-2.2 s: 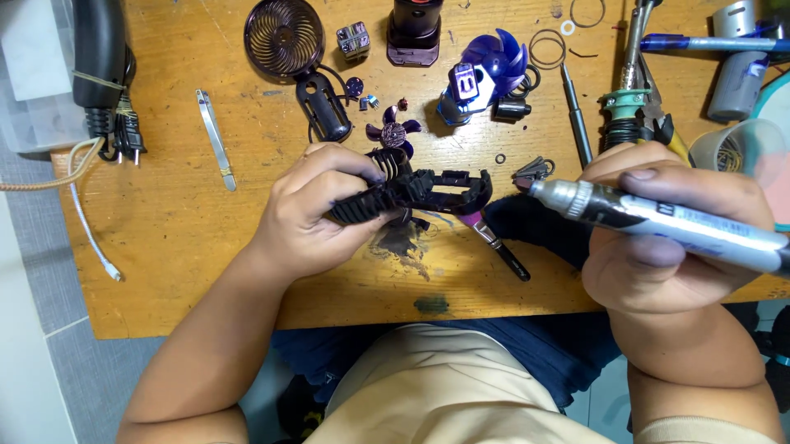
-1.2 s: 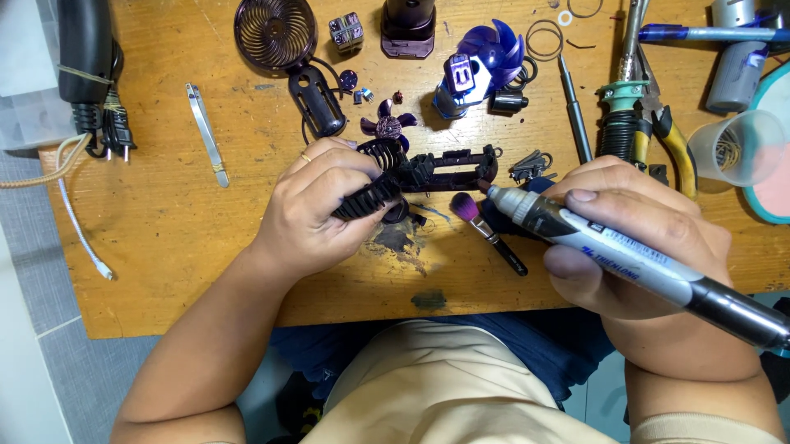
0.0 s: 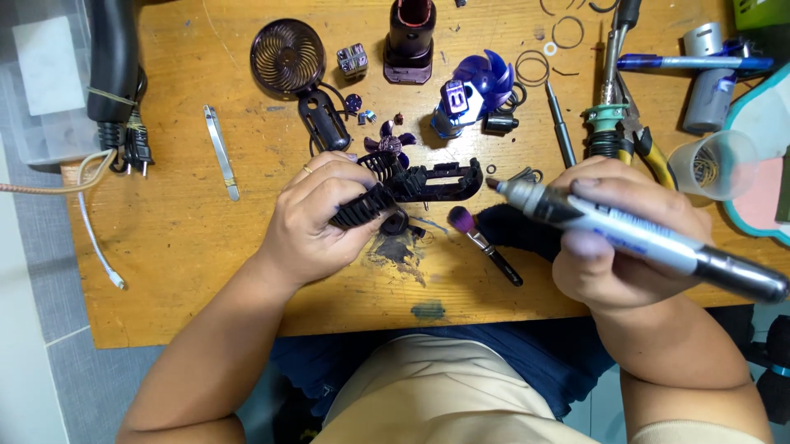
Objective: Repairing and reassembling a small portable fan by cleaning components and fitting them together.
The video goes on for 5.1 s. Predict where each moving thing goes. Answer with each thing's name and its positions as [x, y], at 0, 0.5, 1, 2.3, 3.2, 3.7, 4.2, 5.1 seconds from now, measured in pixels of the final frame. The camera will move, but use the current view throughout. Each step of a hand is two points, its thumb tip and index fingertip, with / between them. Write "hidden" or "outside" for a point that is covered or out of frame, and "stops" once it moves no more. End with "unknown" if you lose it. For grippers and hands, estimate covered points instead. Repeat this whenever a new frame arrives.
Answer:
dark purple fan housing half with grille and slotted handle: [395, 189] [393, 186] [390, 185] [391, 178] [402, 187] [397, 194] [392, 227] [391, 218]
silver and black marker pen: [636, 237] [626, 238] [637, 215] [654, 213] [642, 229] [644, 219] [619, 236] [586, 282]
left hand: [391, 208]/[367, 199] [392, 207]/[367, 195] [392, 208]/[364, 195] [394, 198]/[375, 180] [389, 200]/[388, 186] [386, 234]/[381, 196] [356, 241]/[392, 217] [360, 233]/[393, 208]
right hand: [572, 236]/[584, 184] [563, 236]/[572, 190] [584, 211]/[594, 168] [608, 220]/[608, 169] [591, 246]/[594, 186] [599, 230]/[603, 173] [569, 243]/[576, 185] [517, 280]/[539, 235]

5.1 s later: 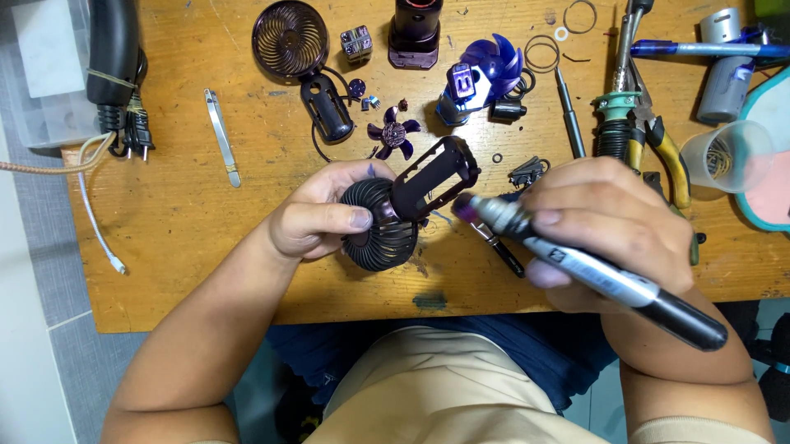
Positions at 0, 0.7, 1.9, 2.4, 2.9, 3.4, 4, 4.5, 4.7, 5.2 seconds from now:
dark purple fan housing half with grille and slotted handle: [395, 206] [393, 198] [396, 165] [398, 167] [406, 177] [409, 181] [406, 176] [408, 181] [406, 176] [409, 174]
silver and black marker pen: [595, 271] [568, 260] [590, 219] [580, 182] [580, 179] [564, 201] [523, 235] [569, 199] [531, 225] [512, 239]
left hand: [364, 220]/[397, 196] [359, 211]/[395, 188] [378, 194]/[389, 167] [376, 203]/[388, 161] [377, 203]/[397, 175] [383, 208]/[401, 182] [383, 204]/[403, 179] [387, 209]/[402, 184] [385, 201]/[402, 176] [387, 203]/[404, 177]
right hand: [524, 270]/[547, 223] [511, 255]/[534, 211] [543, 219]/[559, 166] [537, 182]/[554, 133] [534, 181]/[552, 131] [510, 197]/[533, 148] [473, 234]/[482, 192] [518, 192]/[536, 149] [476, 224]/[491, 186] [457, 237]/[472, 197]

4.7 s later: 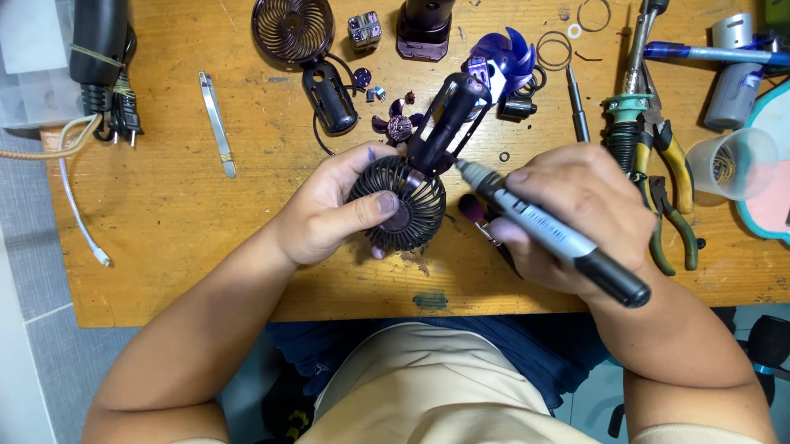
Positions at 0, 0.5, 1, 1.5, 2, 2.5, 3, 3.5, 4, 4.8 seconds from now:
dark purple fan housing half with grille and slotted handle: [416, 174] [420, 172] [420, 171] [423, 169] [426, 168] [429, 171] [428, 170] [432, 173] stops
silver and black marker pen: [549, 231] [528, 245] [534, 241] [551, 227] [531, 243] [550, 238] [542, 248] [526, 253] [544, 246] [542, 256]
left hand: [394, 200]/[410, 173] [397, 202]/[413, 175] [396, 199]/[415, 171] [402, 205]/[417, 171] [406, 212]/[416, 168] [411, 219]/[417, 172] [405, 221]/[417, 174] [413, 230]/[418, 177] [417, 237]/[422, 173] [420, 240]/[420, 177]
right hand: [492, 228]/[508, 189] [470, 241]/[487, 199] [476, 237]/[494, 193] [494, 219]/[515, 178] [476, 238]/[493, 194] [491, 231]/[515, 193] [482, 239]/[502, 198] [467, 248]/[490, 204] [483, 239]/[503, 197] [484, 248]/[505, 215]

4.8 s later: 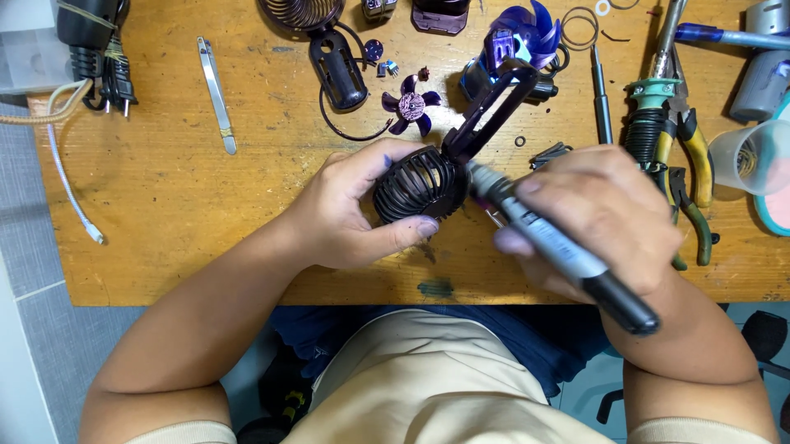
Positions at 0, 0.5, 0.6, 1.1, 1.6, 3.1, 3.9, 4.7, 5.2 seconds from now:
silver and black marker pen: [562, 247] [575, 235] [571, 238] [564, 249] [552, 256] [584, 249] [578, 250] [611, 242] [723, 215]
left hand: [430, 226]/[433, 159] [427, 224]/[431, 156] [431, 229]/[432, 154] [434, 231]/[432, 159] [440, 238]/[434, 164] [439, 226]/[433, 166] [432, 222]/[432, 165] [438, 219]/[434, 166] [420, 209]/[422, 158]
right hand: [499, 237]/[524, 202] [514, 223]/[540, 184] [512, 227]/[536, 190] [498, 240]/[524, 195] [489, 243]/[517, 207] [515, 238]/[548, 197] [508, 236]/[541, 196] [539, 230]/[572, 181] [656, 191]/[708, 142]

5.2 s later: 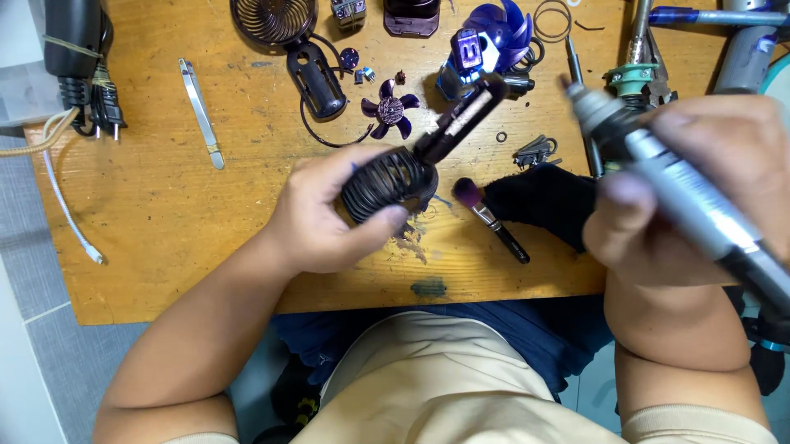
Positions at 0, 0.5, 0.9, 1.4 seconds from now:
silver and black marker pen: [685, 197] [576, 217] [561, 211] [568, 212]
left hand: [400, 211]/[399, 161] [380, 198]/[394, 160] [392, 206]/[401, 162] [398, 210]/[403, 164]
right hand: [617, 178]/[667, 126] [509, 214]/[534, 161] [489, 206]/[516, 156] [498, 202]/[520, 165]

